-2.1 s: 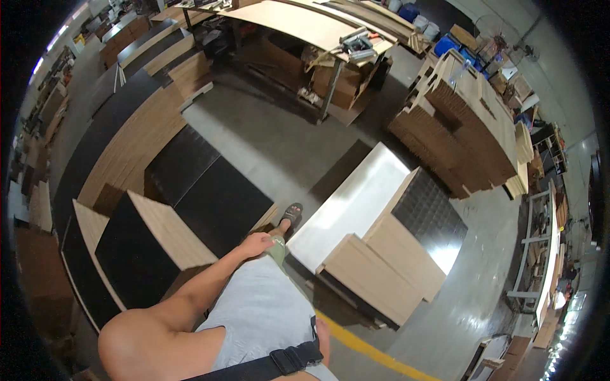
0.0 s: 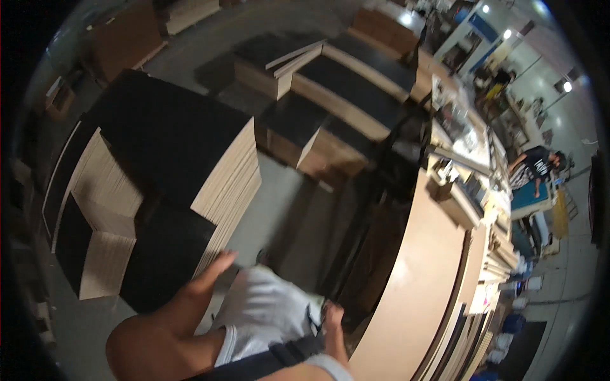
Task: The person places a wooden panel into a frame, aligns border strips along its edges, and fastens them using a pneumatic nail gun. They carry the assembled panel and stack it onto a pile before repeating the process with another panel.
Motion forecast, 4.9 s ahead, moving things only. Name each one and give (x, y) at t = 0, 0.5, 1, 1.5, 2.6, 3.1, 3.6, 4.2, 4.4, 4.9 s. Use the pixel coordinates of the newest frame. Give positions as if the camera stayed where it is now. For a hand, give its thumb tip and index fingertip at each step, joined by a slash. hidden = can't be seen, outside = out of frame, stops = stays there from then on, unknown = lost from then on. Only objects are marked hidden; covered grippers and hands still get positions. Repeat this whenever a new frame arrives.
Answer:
large black wood-grain panel: (351, 88) (351, 88) (351, 88) (396, 97) (394, 105) (383, 130) (400, 162) (410, 262) (405, 306) (412, 343)
left hand: (244, 251)/(238, 247) (269, 216)/(269, 225) (301, 199)/(297, 206) (300, 209)/(298, 218) (320, 154)/(314, 160) (331, 122)/(333, 133) (340, 144)/(342, 153) (391, 210)/(396, 235) (406, 249)/(403, 275) (420, 290)/(411, 315)
right hand: (329, 306)/(328, 308) (376, 210)/(375, 217) (405, 156)/(409, 161) (394, 161)/(405, 168) (403, 189)/(390, 195) (411, 189)/(397, 196) (423, 214)/(407, 224) outside outside outside

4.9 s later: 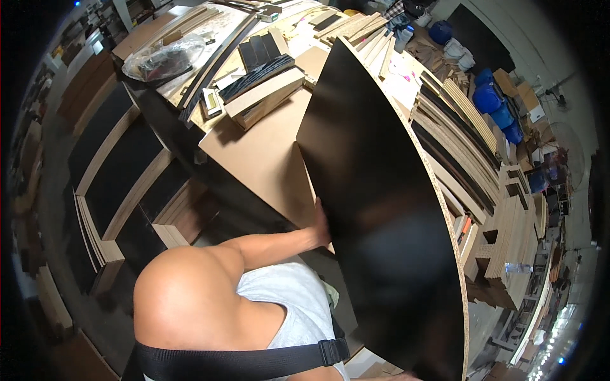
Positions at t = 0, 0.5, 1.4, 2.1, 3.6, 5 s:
large black wood-grain panel: (386, 219) (383, 214) (369, 216) (339, 216) (364, 200) (352, 205)
long black border strip: (452, 181) (452, 181) (452, 181) (452, 181) (452, 181) (444, 169)
left hand: (320, 195)/(350, 203) (314, 168)/(326, 170) (250, 141)/(252, 143) (243, 177)/(249, 185) (286, 165)/(286, 170) (303, 178)/(281, 156)
right hand: outside/(461, 366) (483, 336)/(480, 311) (481, 296)/(476, 278) (420, 328)/(413, 315) (438, 282)/(424, 284) (438, 187)/(448, 182)

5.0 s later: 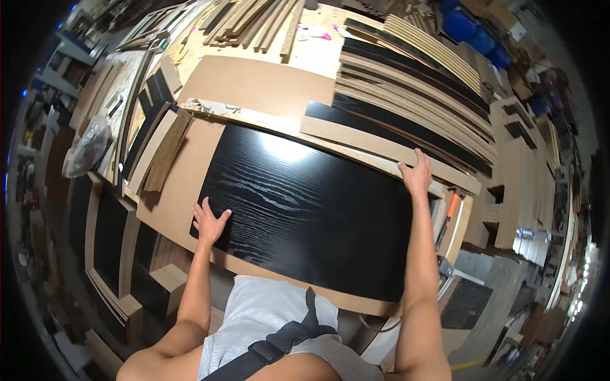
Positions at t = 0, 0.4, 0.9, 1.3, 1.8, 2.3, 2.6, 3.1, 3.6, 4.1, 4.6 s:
long black border strip: (393, 150) (389, 146) (343, 166) (317, 194) (314, 204) (320, 190) (329, 162) (333, 158) (335, 157) (337, 167) (331, 167)
gray pneumatic nail gun: (445, 271) (445, 271) (445, 271) (445, 271) (445, 271) (445, 271) (445, 271) (445, 271) (445, 271) (433, 276) (457, 268)
left hand: (228, 214)/(202, 199) (241, 223)/(206, 199) (242, 218)/(213, 196) (233, 212)/(213, 193) (217, 205)/(206, 194) (218, 160)/(211, 159) (230, 141)/(218, 136) (233, 140)/(220, 131) (337, 181)/(334, 157) (397, 200)/(404, 172) (399, 200)/(404, 173)
right hand: (396, 170)/(412, 157) (400, 164)/(408, 144) (343, 187)/(347, 177) (305, 200)/(302, 191) (336, 235)/(352, 227) (398, 227)/(403, 228) (407, 202)/(414, 204) (412, 198)/(414, 197) (429, 285)/(439, 285) (418, 281)/(439, 280) (447, 276)/(448, 274)

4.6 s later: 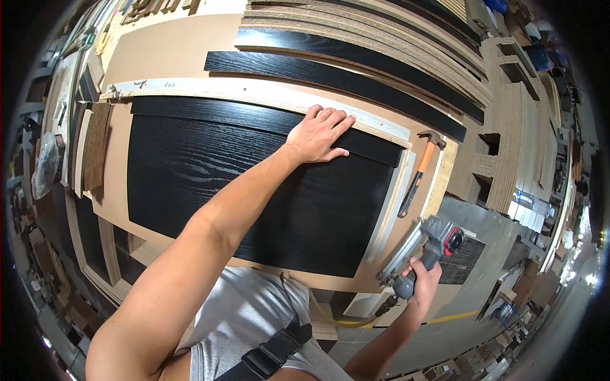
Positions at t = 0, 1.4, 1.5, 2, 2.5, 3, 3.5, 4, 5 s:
gray pneumatic nail gun: (425, 251) (401, 186) (400, 185) (344, 168) (321, 162) (235, 142) (217, 143) (164, 128) (107, 211)
left hand: (347, 153)/(351, 117) (345, 153)/(351, 116) (343, 155)/(352, 116) (248, 128)/(232, 88) (253, 129)/(236, 89) (257, 133)/(243, 91) (180, 118)/(162, 99) (148, 113)/(148, 108) (101, 210)/(131, 186)
right hand: (414, 256)/(417, 252) (393, 204)/(394, 188) (392, 203)/(393, 187) (342, 189)/(343, 169) (321, 185)/(324, 165) (245, 169)/(252, 149) (230, 165)/(239, 147) (177, 149)/(187, 132) (133, 243)/(125, 222)

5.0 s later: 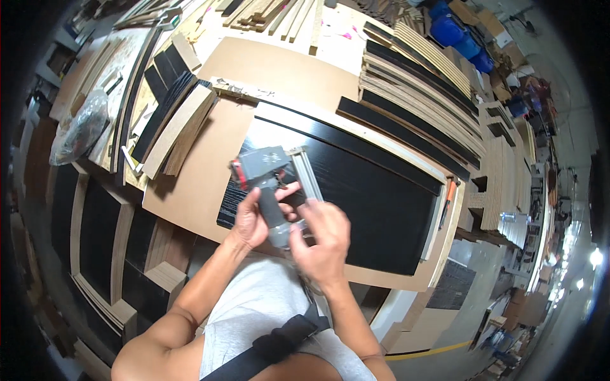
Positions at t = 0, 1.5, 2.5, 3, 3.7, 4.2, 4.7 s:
gray pneumatic nail gun: (276, 188) (107, 231) (98, 265) (78, 209) (126, 213) (196, 251) (265, 237)
strip of nails: hidden hidden (150, 136) (86, 220) (123, 245) hidden hidden
left hand: (253, 187)/(284, 176) (93, 225)/(102, 220) (89, 265)/(94, 254) (77, 218)/(83, 194) (123, 216)/(140, 200) (192, 243)/(218, 243) (272, 209)/(283, 221)
right hand: (300, 227)/(313, 201) (162, 256)/(174, 244) (152, 137)/(158, 132) (88, 223)/(84, 217) (129, 249)/(121, 240) (180, 297)/(179, 276) outside/(324, 347)

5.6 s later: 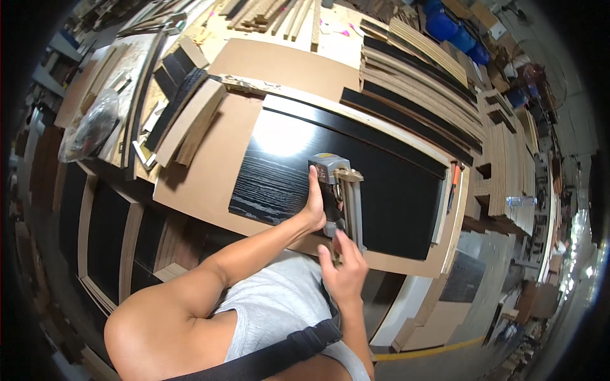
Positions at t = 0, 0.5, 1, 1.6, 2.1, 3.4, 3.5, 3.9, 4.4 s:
long black border strip: (360, 131) (360, 131) (360, 131) (351, 136) (354, 137) (359, 135) (357, 131) (343, 127) (333, 124)
gray pneumatic nail gun: (336, 192) (383, 202) (408, 227) (401, 220) (397, 223) (398, 206) (398, 204) (403, 168) (394, 154)
left hand: (310, 166)/(342, 180) (385, 215)/(378, 207) (304, 131)/(299, 100) (255, 108)/(247, 112) (251, 107)/(245, 109) (261, 103)/(251, 101) (263, 104)/(253, 101) (266, 107)/(253, 107) (269, 107)/(257, 107)
right hand: (323, 247)/(341, 231) (360, 218)/(388, 201) (398, 237)/(401, 234) (396, 227)/(399, 226) (391, 230)/(396, 227) (391, 209)/(391, 212) (389, 210)/(391, 212) (400, 180)/(401, 172) (391, 164)/(391, 158)

